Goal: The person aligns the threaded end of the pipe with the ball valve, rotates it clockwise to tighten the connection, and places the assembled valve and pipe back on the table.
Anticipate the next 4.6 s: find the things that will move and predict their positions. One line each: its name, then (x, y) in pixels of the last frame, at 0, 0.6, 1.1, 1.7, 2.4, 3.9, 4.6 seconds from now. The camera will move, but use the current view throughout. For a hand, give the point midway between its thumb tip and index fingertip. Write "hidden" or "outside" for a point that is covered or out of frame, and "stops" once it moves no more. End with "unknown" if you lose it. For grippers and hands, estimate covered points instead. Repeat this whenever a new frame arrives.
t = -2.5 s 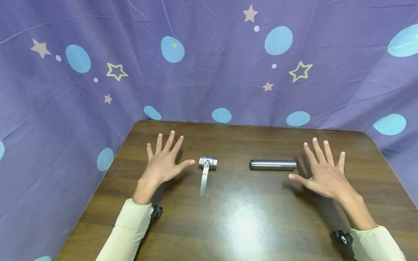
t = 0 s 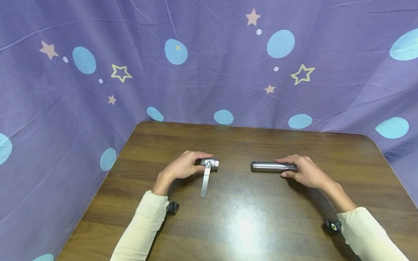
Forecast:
silver ball valve with lever handle: (209, 165) (209, 166) (209, 165) (213, 166) (218, 166) (221, 149) (227, 149)
threaded steel pipe: (274, 167) (274, 167) (274, 167) (273, 167) (273, 168) (270, 155) (267, 154)
left hand: (205, 161) (205, 161) (206, 161) (210, 162) (216, 164) (217, 148) (222, 147)
right hand: (275, 167) (274, 167) (275, 167) (274, 167) (274, 167) (272, 156) (269, 154)

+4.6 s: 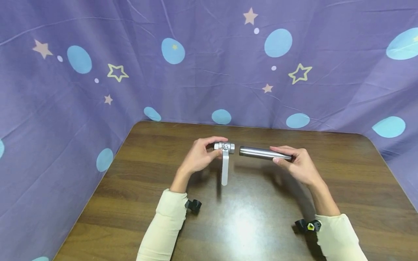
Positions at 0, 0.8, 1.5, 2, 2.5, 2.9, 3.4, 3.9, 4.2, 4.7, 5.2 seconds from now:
threaded steel pipe: (265, 154) (262, 149) (263, 150) (263, 149) (263, 150) (262, 150) (262, 148) stops

